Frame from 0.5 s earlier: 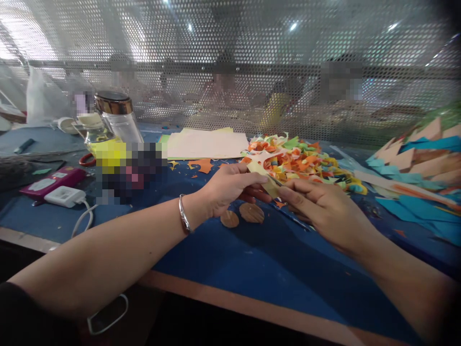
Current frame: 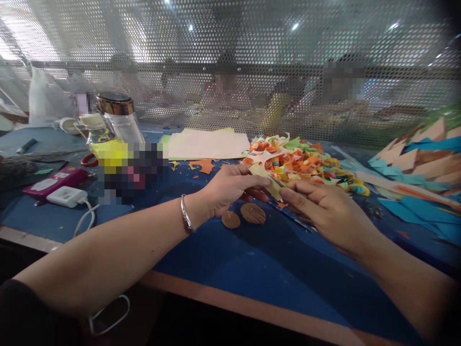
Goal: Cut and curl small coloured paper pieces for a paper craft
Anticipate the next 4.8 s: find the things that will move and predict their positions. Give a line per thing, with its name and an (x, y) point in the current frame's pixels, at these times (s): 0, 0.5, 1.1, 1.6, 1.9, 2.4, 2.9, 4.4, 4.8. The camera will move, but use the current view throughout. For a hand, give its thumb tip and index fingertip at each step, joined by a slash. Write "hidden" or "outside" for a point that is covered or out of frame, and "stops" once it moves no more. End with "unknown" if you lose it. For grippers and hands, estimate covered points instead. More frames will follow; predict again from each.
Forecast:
pale yellow paper strip: (268, 182) (269, 182) (269, 185) (270, 187) (271, 189) (272, 190) (274, 191) (276, 196) (276, 198)
left hand: (273, 182)/(270, 186) (274, 184)/(269, 185) (276, 187)/(271, 186) (269, 177)/(257, 178) (270, 179)/(260, 181) (270, 179)/(261, 182) (276, 183)/(261, 184) (284, 189)/(262, 187) (281, 190)/(263, 190)

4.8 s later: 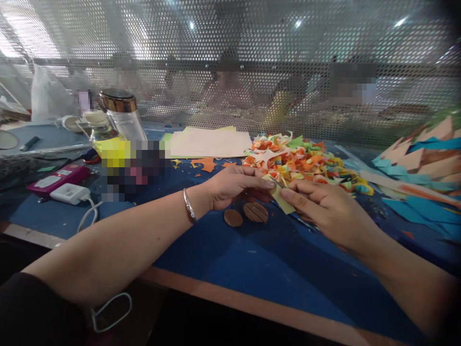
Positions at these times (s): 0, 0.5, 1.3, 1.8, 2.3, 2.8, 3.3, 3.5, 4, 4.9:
pale yellow paper strip: (279, 196) (280, 198) (280, 203) (237, 195) stops
small dark thread snips: (282, 184) (283, 184) (280, 184) (275, 187) (290, 181) (287, 180) (271, 210) (268, 216) (270, 215) (269, 211)
left hand: (284, 189)/(266, 188) (285, 191)/(267, 188) (285, 194)/(267, 191) (229, 180)/(232, 178) (256, 209)/(259, 210) (253, 202)/(251, 203) (219, 159)/(227, 159) (238, 175)/(244, 177) (241, 179)/(247, 179) (207, 166)/(208, 164)
right hand: (278, 191)/(298, 212) (278, 190)/(300, 212) (280, 191)/(296, 212) (279, 192)/(297, 210) (287, 184)/(290, 198) (279, 188)/(283, 200) (260, 218)/(270, 221) (257, 223)/(267, 227) (256, 221)/(265, 224) (261, 219)/(265, 219)

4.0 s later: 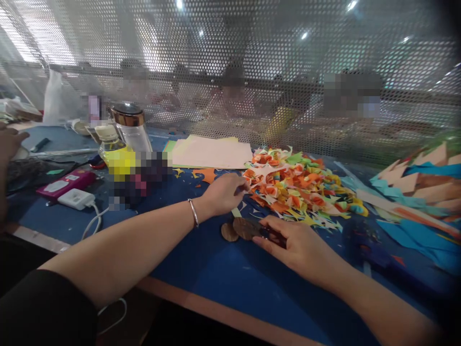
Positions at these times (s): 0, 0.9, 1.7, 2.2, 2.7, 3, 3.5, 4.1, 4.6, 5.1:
small dark thread snips: (266, 232) (265, 227) (285, 201) (287, 198) (291, 199) (292, 197) (291, 197) (272, 219) (267, 224) (264, 226)
orange paper piece: (207, 175) (211, 178) (256, 196) (263, 211) (268, 207) (268, 202) (229, 201) (230, 196) stops
left hand: (240, 193)/(247, 192) (208, 176)/(210, 173) (251, 189)/(251, 186) (261, 206)/(263, 195) (273, 194)/(267, 184) (271, 199)/(269, 197) (223, 191)/(224, 193) (222, 169)/(222, 159) (224, 168)/(222, 165) (231, 170)/(232, 163)
right hand: (252, 237)/(261, 239) (257, 235)/(262, 234) (274, 207)/(276, 208) (276, 203)/(284, 213) (278, 204)/(284, 211) (278, 204)/(289, 213) (280, 202)/(284, 208) (258, 224)/(268, 229) (258, 230)/(263, 233) (254, 234)/(258, 233)

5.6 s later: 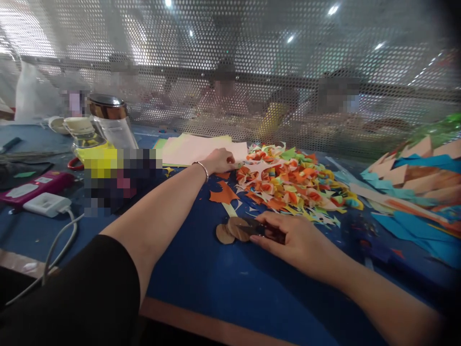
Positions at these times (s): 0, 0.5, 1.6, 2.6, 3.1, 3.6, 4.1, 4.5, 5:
small dark thread snips: (262, 229) (261, 226) (324, 177) (291, 192) (266, 214) (285, 198) (307, 180) (306, 184) (311, 184)
larger wooden disc: (239, 229) (239, 229) (239, 229) (239, 229) (239, 229) (260, 209) (285, 185) stops
pale pink paper sheet: (205, 150) (202, 152) hidden (229, 157) (264, 126) (209, 160) (265, 181) hidden hidden
left hand: (236, 167)/(232, 165) (227, 166)/(228, 167) (296, 193)/(300, 195) (209, 135)/(202, 97) (229, 158)/(214, 122) (227, 167)/(203, 146) (241, 176)/(227, 143) (241, 179)/(230, 147) (241, 161)/(237, 171)
right hand: (250, 236)/(256, 237) (251, 234)/(256, 236) (311, 178)/(313, 195) (275, 194)/(279, 201) (252, 219)/(257, 220) unknown

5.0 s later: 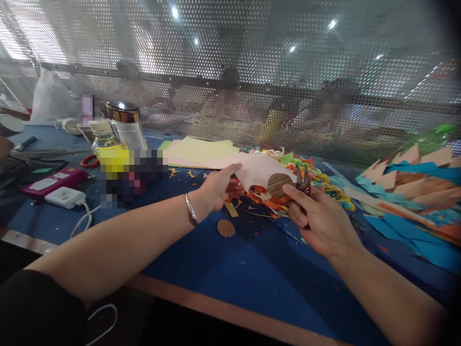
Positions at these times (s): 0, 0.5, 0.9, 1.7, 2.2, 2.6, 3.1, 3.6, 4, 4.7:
small dark thread snips: (303, 184) (294, 186) (291, 187) (286, 188) (290, 182) (287, 195) (290, 199) (292, 198) stops
larger wooden disc: (280, 186) (272, 189) (270, 192) (267, 194) (263, 187) (259, 170) (267, 174) (267, 178) (270, 181) (271, 181)
pale pink paper sheet: (259, 167) (263, 170) (257, 171) (254, 170) (247, 171) (248, 160) (256, 158) (256, 163) (257, 169) (259, 169)
left hand: (241, 163)/(238, 172) (261, 177)/(268, 179) (261, 181)/(268, 184) (265, 183)/(267, 187) (263, 183)/(263, 180) (265, 166)/(257, 167) (273, 171)/(260, 169) (272, 175)/(263, 174) (274, 179)/(266, 174) (276, 179)/(268, 176)
right hand: (281, 185)/(288, 193) (275, 188)/(282, 196) (273, 191)/(278, 196) (269, 193)/(274, 198) (281, 185)/(280, 201) (282, 184)/(275, 200) (284, 183)/(276, 202) (285, 184)/(277, 202) (288, 183)/(281, 203) (286, 183)/(284, 204)

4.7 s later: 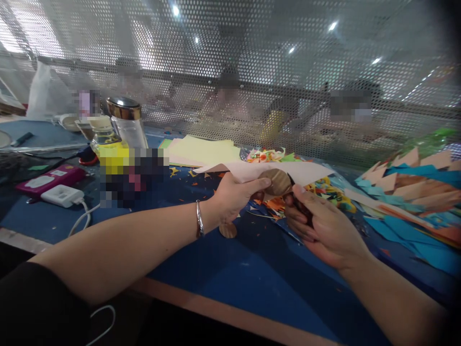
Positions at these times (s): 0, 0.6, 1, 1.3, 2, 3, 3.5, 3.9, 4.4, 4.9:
small dark thread snips: (298, 199) (297, 201) (296, 201) (290, 198) (297, 187) (289, 199) (295, 197) (295, 198) (292, 203) (292, 202)
larger wooden disc: (277, 182) (275, 183) (274, 183) (262, 179) (272, 187) (264, 175) (270, 183) (270, 184) (258, 176) (261, 177)
pale pink paper sheet: (264, 169) (264, 170) (264, 167) (253, 161) (255, 169) (254, 161) (258, 163) (259, 165) (254, 160) (256, 160)
left hand: (281, 180)/(272, 177) (276, 180)/(272, 175) (277, 180)/(273, 170) (266, 176)/(259, 169) (273, 186)/(272, 177) (272, 175)/(265, 169) (281, 185)/(272, 176) (283, 186)/(275, 177) (269, 177)/(260, 167) (270, 178)/(262, 168)
right hand: (291, 185)/(287, 205) (289, 186)/(287, 206) (288, 186)/(286, 206) (287, 188)/(284, 207) (281, 194)/(283, 198) (287, 187)/(284, 210) (292, 184)/(284, 206) (293, 184)/(284, 205) (290, 190)/(283, 212) (287, 187)/(280, 208)

